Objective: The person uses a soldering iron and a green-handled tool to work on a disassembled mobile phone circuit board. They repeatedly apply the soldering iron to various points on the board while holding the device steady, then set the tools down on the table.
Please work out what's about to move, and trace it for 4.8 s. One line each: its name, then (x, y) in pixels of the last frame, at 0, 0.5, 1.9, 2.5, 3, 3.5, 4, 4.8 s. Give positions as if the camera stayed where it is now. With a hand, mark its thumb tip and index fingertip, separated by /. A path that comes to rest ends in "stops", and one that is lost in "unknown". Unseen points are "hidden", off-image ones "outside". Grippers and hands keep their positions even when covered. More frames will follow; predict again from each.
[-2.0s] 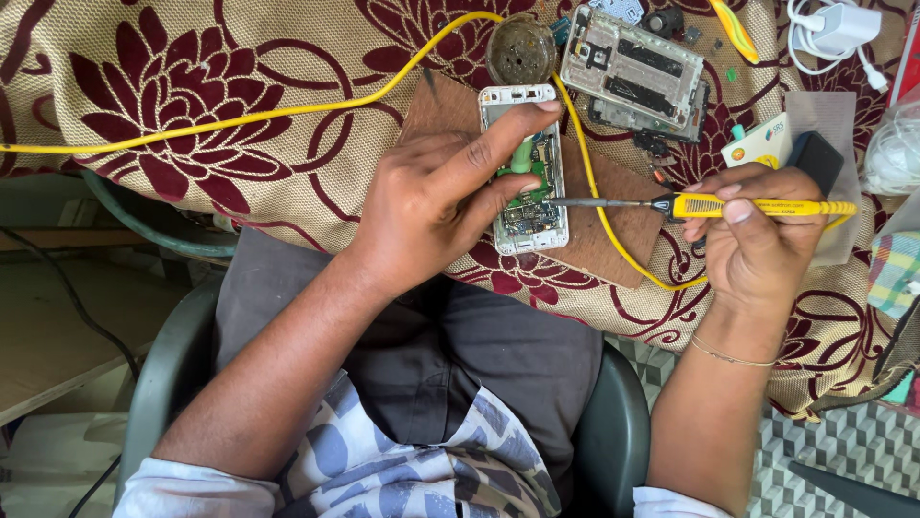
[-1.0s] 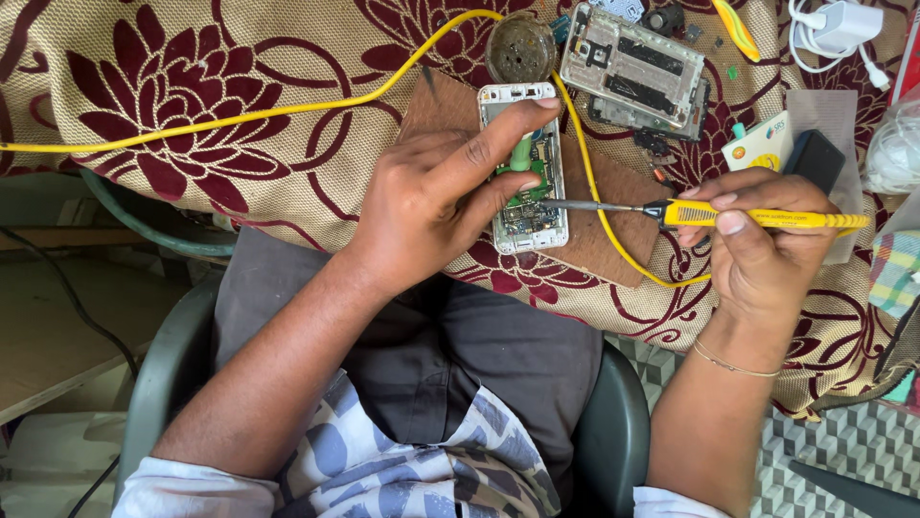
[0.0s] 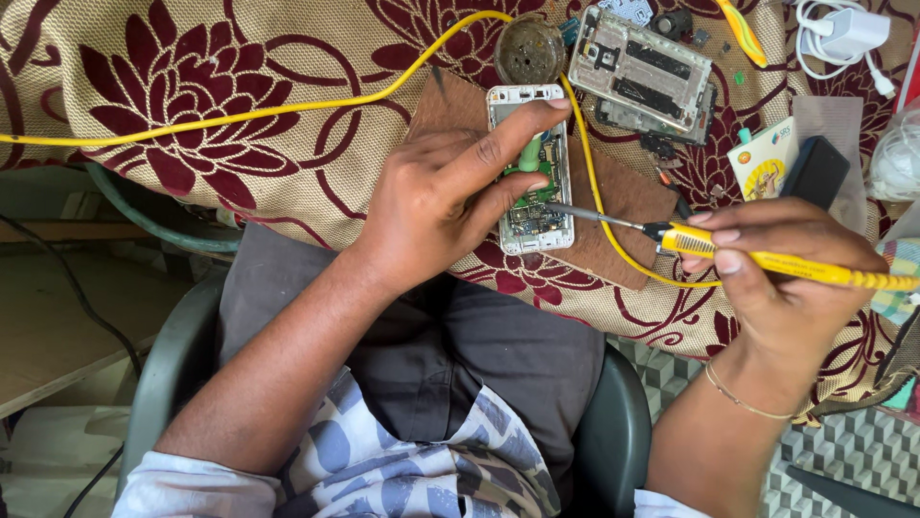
yellow soldering iron: (704, 245) (686, 273) (679, 276) (676, 280) (682, 282) (678, 281) stops
right hand: (726, 246)/(727, 235) (683, 267)/(703, 259) (671, 275)/(696, 264) (676, 281)/(702, 266) (687, 276)/(708, 262) (682, 277)/(704, 266) (675, 279)/(700, 271) (667, 278)/(694, 274)

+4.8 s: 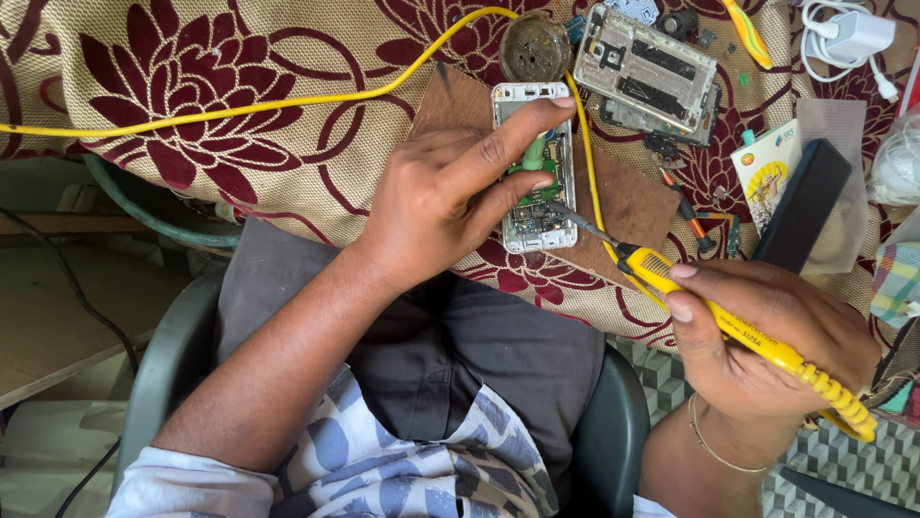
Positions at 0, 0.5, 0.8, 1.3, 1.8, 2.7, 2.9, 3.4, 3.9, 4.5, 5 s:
yellow soldering iron: (676, 288) (674, 287) (674, 288) (680, 284) (727, 249) (722, 219) (719, 228) (707, 266) (698, 276) stops
right hand: (670, 281)/(697, 277) (676, 281)/(702, 277) (676, 283)/(700, 278) (680, 278)/(705, 273) (775, 234)/(764, 245) (779, 198)/(756, 222) (773, 214)/(756, 229) (730, 260)/(730, 257) (708, 267)/(723, 261) (701, 270)/(717, 269) (706, 268)/(723, 270)

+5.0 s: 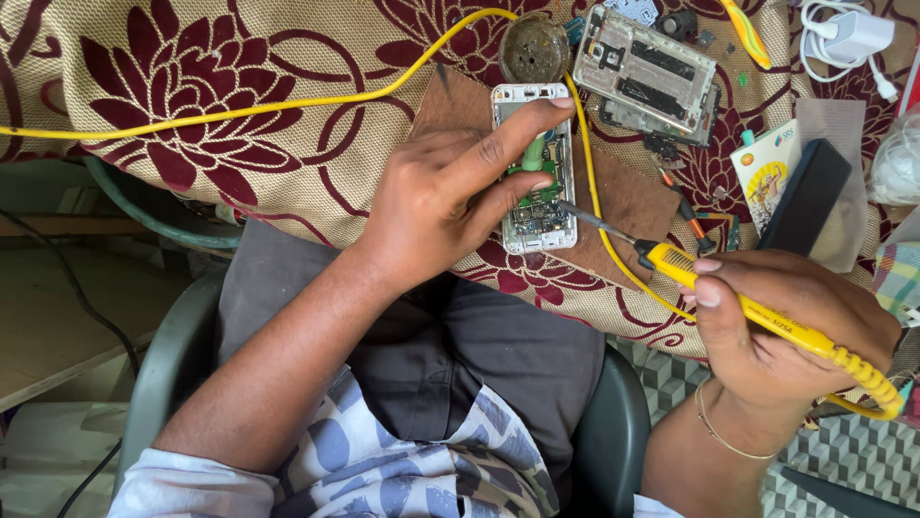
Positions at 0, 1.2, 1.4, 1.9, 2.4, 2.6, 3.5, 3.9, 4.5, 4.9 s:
yellow soldering iron: (696, 278) (721, 219) (717, 223) (708, 252) (673, 289) (663, 298) (653, 307) (653, 308) (654, 310) (648, 315)
right hand: (706, 267)/(723, 269) (770, 211)/(754, 223) (765, 215)/(751, 225) (736, 254)/(734, 248) (678, 275)/(705, 267) (659, 281)/(689, 272) (640, 300)/(661, 285) (642, 290)/(666, 284) (641, 296)/(661, 286) (635, 300)/(655, 286)

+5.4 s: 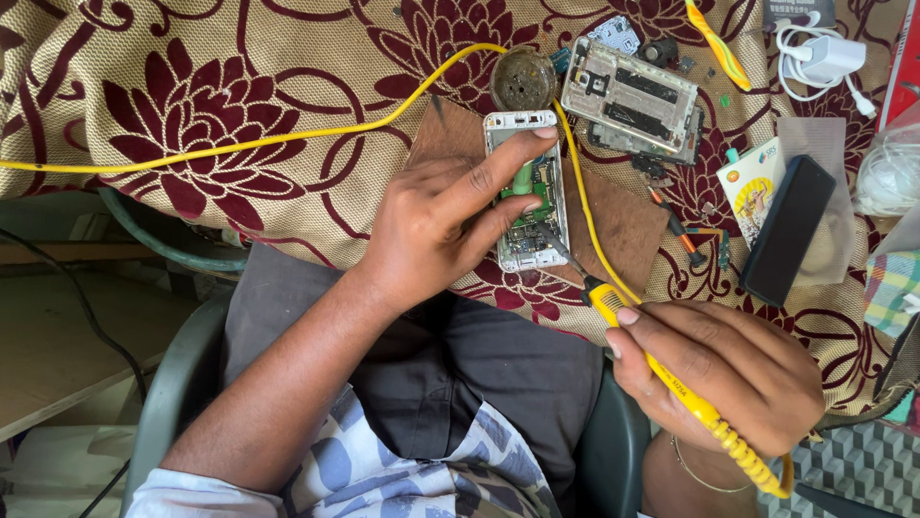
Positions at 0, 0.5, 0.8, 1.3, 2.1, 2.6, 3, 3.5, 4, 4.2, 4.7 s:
yellow soldering iron: (635, 331) (682, 298) (681, 300) (696, 280) (712, 239) (706, 237) (720, 241) (713, 241) (712, 244) (711, 246) (725, 246)
right hand: (617, 319)/(639, 306) (686, 280)/(707, 284) (685, 278)/(706, 287) (717, 266)/(721, 272) (753, 235)/(742, 239) (749, 232)/(736, 236) (764, 235)/(747, 243) (753, 239)/(745, 244) (754, 242)/(747, 245) (750, 245)/(743, 245) (769, 241)/(756, 246)

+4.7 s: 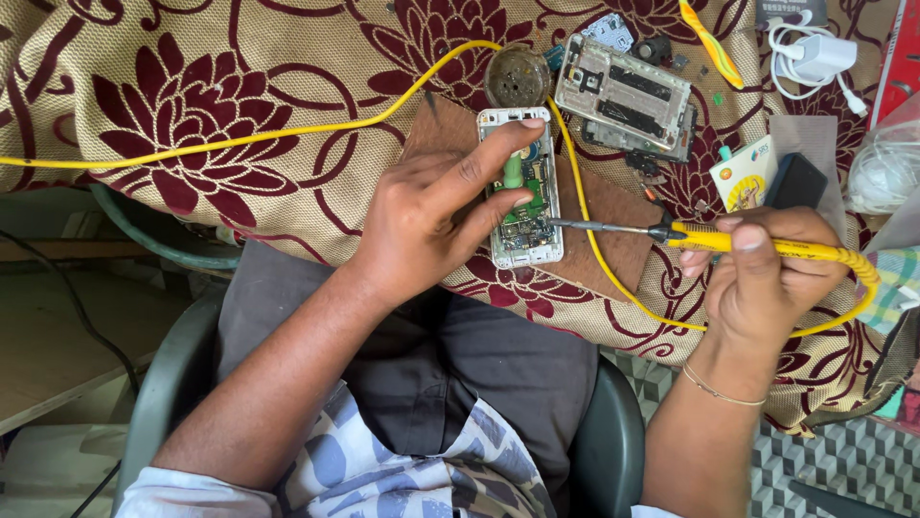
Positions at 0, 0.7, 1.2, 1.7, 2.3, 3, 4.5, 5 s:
yellow soldering iron: (710, 240) (701, 234) (703, 233) (690, 239) (701, 257) (690, 248) (642, 304) (632, 307)
right hand: (752, 234)/(741, 240) (744, 229)/(734, 236) (742, 227)/(731, 235) (737, 232)/(729, 239) (732, 251)/(733, 259) (731, 244)/(722, 249) (643, 284)/(663, 291) (631, 288)/(653, 291)

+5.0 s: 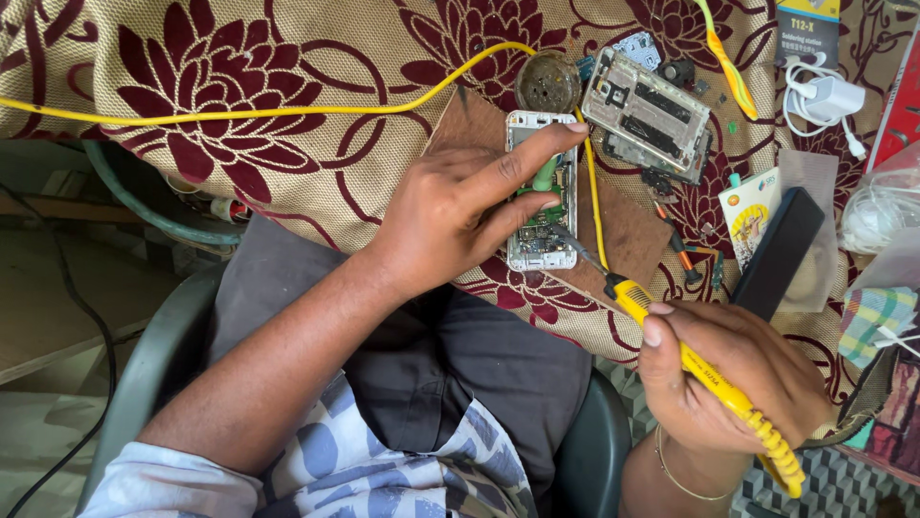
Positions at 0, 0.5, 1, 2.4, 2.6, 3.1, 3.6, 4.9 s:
yellow soldering iron: (655, 325) (650, 324) (668, 322) (684, 287) (782, 288) (885, 272) (892, 293) (786, 312)
green-handled screwdriver: (545, 174) (544, 184) (550, 185) (499, 140) (476, 131) (369, 185) (403, 153) (366, 128)
left hand: (551, 205)/(569, 126) (549, 210)/(568, 137) (551, 212)/(574, 146) (515, 164)/(475, 66) (494, 155)/(440, 44) (369, 179)/(342, 118) (352, 175)/(374, 155) (324, 124)/(321, 106)
right hand: (657, 306)/(678, 311) (653, 304)/(675, 308) (665, 301)/(686, 305) (720, 275)/(717, 295) (856, 301)/(832, 299) outside/(898, 299) outside/(918, 313) (831, 311)/(815, 305)

